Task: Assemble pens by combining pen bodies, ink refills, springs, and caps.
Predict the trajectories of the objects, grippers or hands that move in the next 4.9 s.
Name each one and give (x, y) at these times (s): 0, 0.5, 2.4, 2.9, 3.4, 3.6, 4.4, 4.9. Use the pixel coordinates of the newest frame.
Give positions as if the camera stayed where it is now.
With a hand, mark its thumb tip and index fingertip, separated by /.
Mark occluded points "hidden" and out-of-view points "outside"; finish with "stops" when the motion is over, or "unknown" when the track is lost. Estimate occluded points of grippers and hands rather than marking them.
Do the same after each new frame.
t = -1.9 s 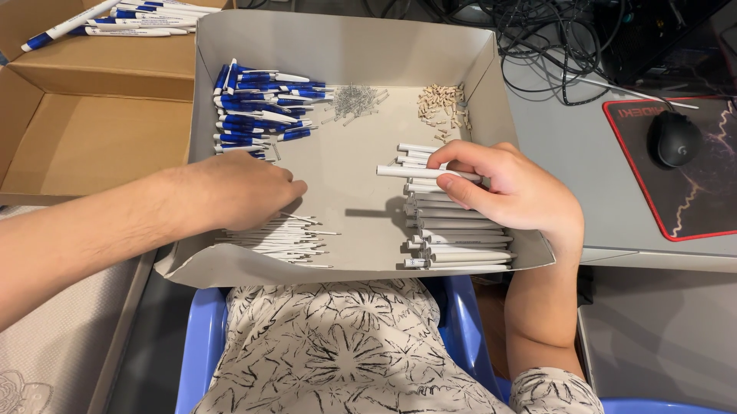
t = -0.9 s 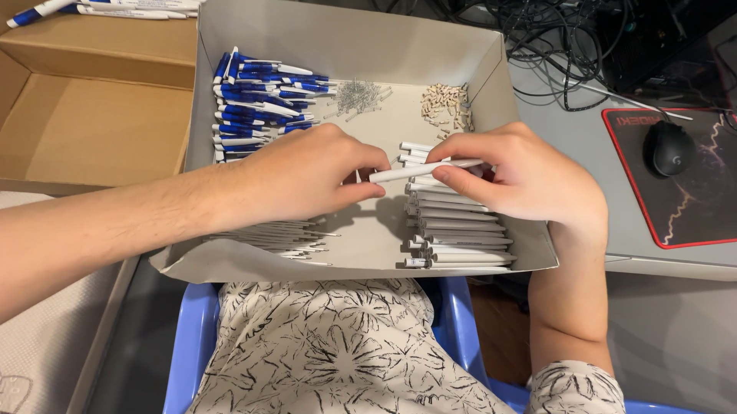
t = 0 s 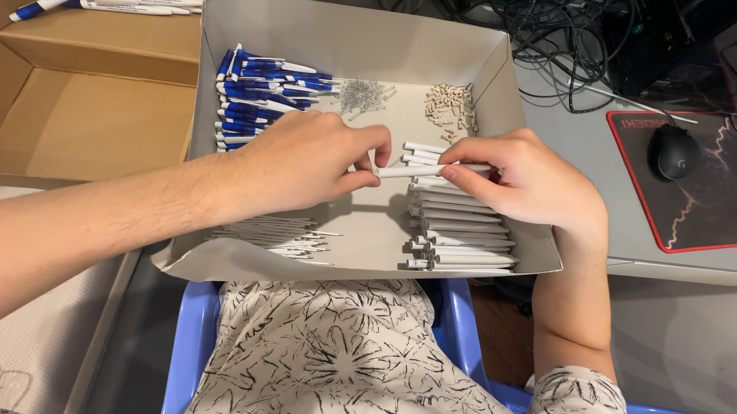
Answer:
white pen barrel: (424, 170) (443, 186) hidden hidden hidden hidden hidden hidden
white pen barrel: hidden hidden hidden hidden hidden (372, 162) (407, 186) (403, 190)
left hand: (369, 180)/(370, 170) (366, 117)/(359, 121) unknown
right hand: (456, 166)/(442, 176) (462, 184)/(457, 189) (480, 253)/(462, 238) (479, 251)/(463, 233) (480, 191)/(469, 184) (456, 189)/(438, 141) (441, 189)/(421, 191) (439, 183)/(424, 198)

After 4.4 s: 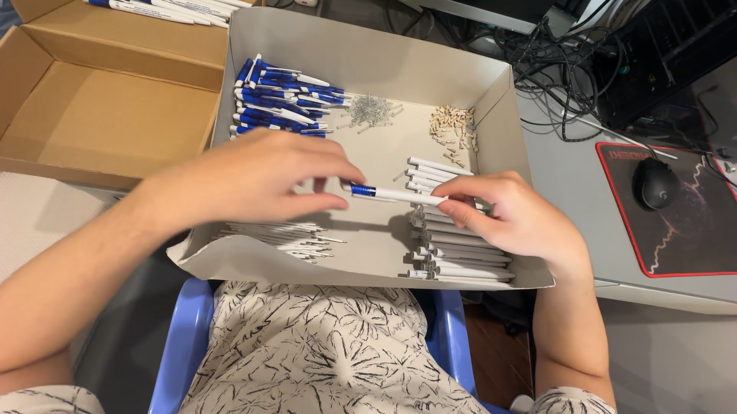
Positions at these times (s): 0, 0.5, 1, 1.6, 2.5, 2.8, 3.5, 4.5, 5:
right hand: (449, 202)/(430, 203) (447, 197)/(432, 211) (442, 212)/(427, 210) (440, 197)/(444, 226) (444, 200)/(445, 218) (444, 200)/(448, 225) (457, 193)/(451, 218) (453, 205)/(444, 207) (452, 206)/(449, 210)

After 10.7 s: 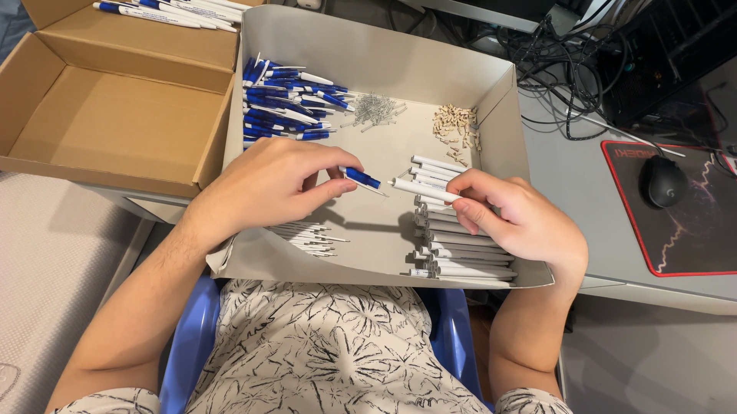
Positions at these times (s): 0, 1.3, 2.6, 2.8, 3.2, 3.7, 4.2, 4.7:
white pen barrel: (433, 192) (434, 209) (432, 205) (434, 206) (433, 205) (428, 211) stops
blue pen cap with white clip: (362, 178) (455, 98) hidden hidden hidden hidden hidden hidden
left hand: (348, 181)/(361, 170) (429, 83)/(433, 90) (248, 58)/(250, 58) (252, 62)/(247, 66) (326, 143)/(317, 130) (368, 217)/(374, 213) (368, 222)/(370, 227) (367, 220)/(369, 225)
right hand: (460, 198)/(444, 206) (464, 217)/(463, 217) (461, 213)/(460, 213) (460, 213)/(459, 214) (461, 212)/(457, 214) (459, 212)/(444, 209) stops

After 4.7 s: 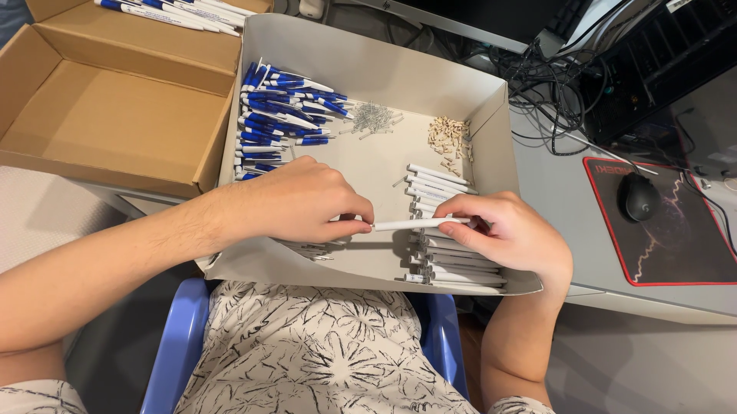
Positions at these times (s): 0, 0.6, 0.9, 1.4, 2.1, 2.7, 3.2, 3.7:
white pen barrel: (420, 223) (426, 218) (442, 211) (456, 204) (467, 189) (474, 268) hidden hidden
thin white ink refill: hidden (371, 224) (373, 225) (375, 224) (350, 194) (329, 202) (349, 213) (349, 221)
left hand: (360, 226)/(361, 231) (349, 224)/(350, 231) (343, 230)/(342, 234) (336, 230)/(339, 230) (297, 199)/(282, 207) (274, 200)/(231, 212) (282, 199)/(245, 218) (286, 204)/(250, 224)
right hand: (448, 221)/(432, 221) (454, 215)/(437, 217) (467, 204)/(454, 211) (479, 197)/(470, 210) (500, 185)/(483, 195) (504, 271)/(485, 257) (472, 257)/(459, 233) (402, 220)/(408, 220)

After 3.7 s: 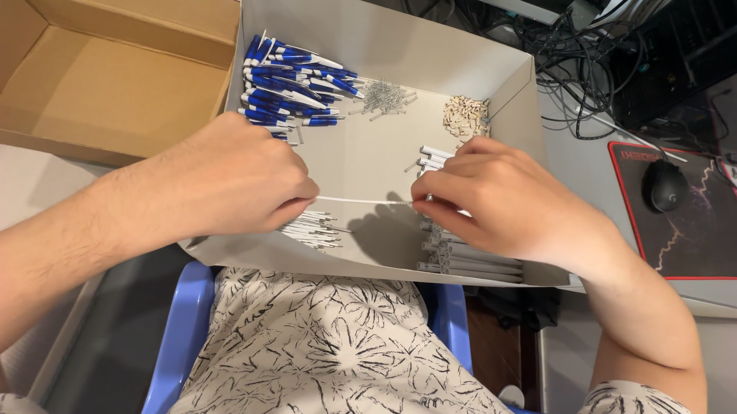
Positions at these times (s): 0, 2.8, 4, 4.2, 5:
right hand: (419, 202)/(425, 202) (463, 173)/(456, 159) (453, 186)/(440, 182) (453, 185)/(441, 184) (449, 192)/(437, 202)

